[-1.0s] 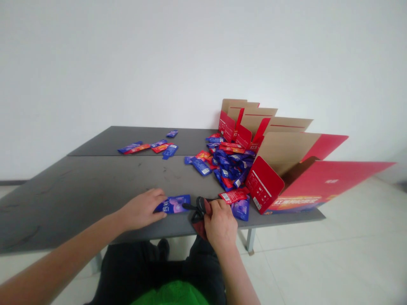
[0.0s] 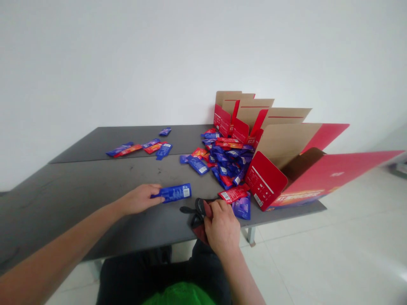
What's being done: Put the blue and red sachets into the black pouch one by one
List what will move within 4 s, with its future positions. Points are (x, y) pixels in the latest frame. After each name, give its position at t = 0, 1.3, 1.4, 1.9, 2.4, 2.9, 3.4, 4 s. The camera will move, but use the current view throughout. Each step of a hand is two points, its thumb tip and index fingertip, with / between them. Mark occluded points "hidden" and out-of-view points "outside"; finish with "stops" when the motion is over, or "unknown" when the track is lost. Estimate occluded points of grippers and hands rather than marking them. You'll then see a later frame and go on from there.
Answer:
black and dark red pouch: (202, 218) (178, 187) (159, 199) (159, 204) (162, 205) (162, 208) (171, 201) (186, 191)
blue sachet: (174, 193) (169, 203) hidden hidden hidden hidden (165, 209) (175, 202)
left hand: (165, 199)/(160, 206) (161, 207)/(159, 216) (159, 207)/(161, 212) (159, 206)/(160, 211) (160, 206)/(161, 212) (160, 208)/(162, 210) (161, 207)/(162, 211) (162, 206)/(161, 214)
right hand: (210, 210)/(209, 210) (177, 180)/(180, 180) (165, 190)/(168, 189) (163, 191)/(167, 191) (166, 192)/(169, 193) (166, 193)/(170, 194) (174, 190)/(177, 191) (184, 180)/(187, 182)

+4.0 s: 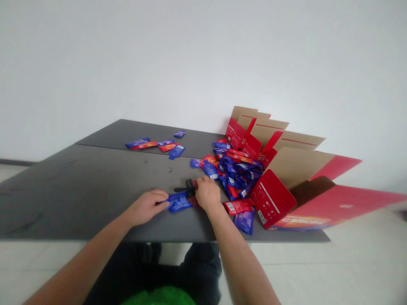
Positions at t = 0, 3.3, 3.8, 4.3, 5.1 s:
black and dark red pouch: (193, 193) hidden hidden hidden (157, 208)
blue sachet: (179, 202) (207, 161) stops
blue sachet: (138, 142) (135, 135) (135, 135) (123, 134) (141, 213)
left hand: (170, 203)/(167, 211) (130, 146)/(128, 147) (128, 142)/(129, 143) (116, 145)/(117, 146) (163, 203)/(160, 204)

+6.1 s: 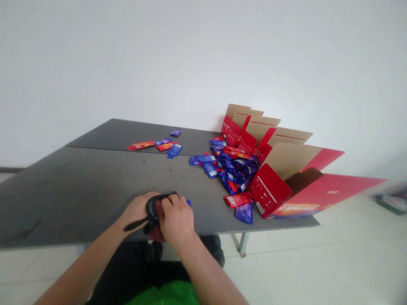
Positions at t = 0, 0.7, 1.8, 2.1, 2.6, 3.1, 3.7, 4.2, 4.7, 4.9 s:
black and dark red pouch: (156, 215) (183, 209) (187, 206) (173, 215) (185, 207) (187, 203) (197, 201) (199, 213) stops
blue sachet: (188, 203) (163, 212) (164, 214) (157, 217) (164, 213) (166, 212) (167, 212) (168, 213) (169, 198) (170, 192)
left hand: (164, 206)/(168, 202) (162, 212)/(166, 206) (160, 221)/(165, 209) (159, 220)/(165, 209) (161, 220)/(165, 208) (160, 220)/(165, 208) (161, 220)/(164, 207) (157, 226)/(165, 207) unknown
right hand: (168, 203)/(171, 205) (187, 196)/(190, 200) (185, 197)/(186, 199) (177, 205)/(179, 205) (186, 199)/(187, 201) (188, 196)/(189, 198) (201, 194)/(202, 196) (205, 205)/(207, 206) stops

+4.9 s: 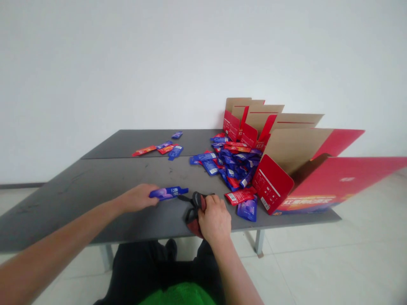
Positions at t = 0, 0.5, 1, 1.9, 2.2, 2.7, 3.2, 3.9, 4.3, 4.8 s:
black and dark red pouch: (195, 213) (195, 212) (186, 209) (155, 201) (150, 197) (150, 195) (149, 196) (168, 194) (154, 202) (159, 198)
blue sachet: (167, 193) (164, 193) (165, 193) hidden hidden hidden hidden (155, 196) (147, 199) (150, 198)
left hand: (158, 201)/(159, 202) (152, 199)/(152, 199) (156, 201)/(161, 190) (152, 200)/(156, 191) stops
right hand: (203, 205)/(204, 206) (203, 203)/(204, 205) (191, 199)/(193, 197) (161, 195)/(162, 193) (161, 189)/(162, 188) (159, 189)/(161, 188) (160, 188)/(162, 187) (170, 186)/(171, 188) (160, 192)/(162, 192) (164, 190)/(165, 190)

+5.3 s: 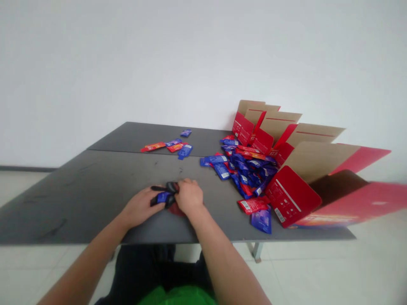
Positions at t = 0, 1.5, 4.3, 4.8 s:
black and dark red pouch: (174, 197) (207, 214) (207, 212) (186, 211)
blue sachet: (163, 197) (177, 186) (222, 165) (222, 165)
red and orange sachet: (154, 147) (154, 147) (173, 187) (172, 210)
left hand: (164, 203)/(168, 193) (168, 191)/(169, 190) (166, 192)/(168, 184) (173, 218)/(180, 201)
right hand: (177, 189)/(178, 190) (215, 208)/(213, 206) (214, 206)/(209, 200) (193, 201)/(194, 202)

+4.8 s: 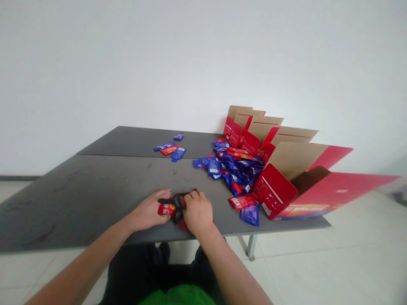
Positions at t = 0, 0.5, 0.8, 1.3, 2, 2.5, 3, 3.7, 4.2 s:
black and dark red pouch: (181, 209) (182, 212) (175, 206) (169, 210) (199, 204) (203, 205) (205, 205) (168, 209) (176, 207)
red and orange sachet: (167, 209) (169, 209) (164, 210) (170, 209) (177, 207) (179, 206) (178, 207) (161, 211) (167, 208)
right hand: (188, 200)/(188, 202) (186, 203)/(186, 205) (181, 201)/(181, 200) (177, 202)/(178, 203) (197, 197)/(197, 200) (202, 196)/(201, 199) (203, 197)/(203, 199) (175, 201)/(178, 201) (183, 198)/(184, 199)

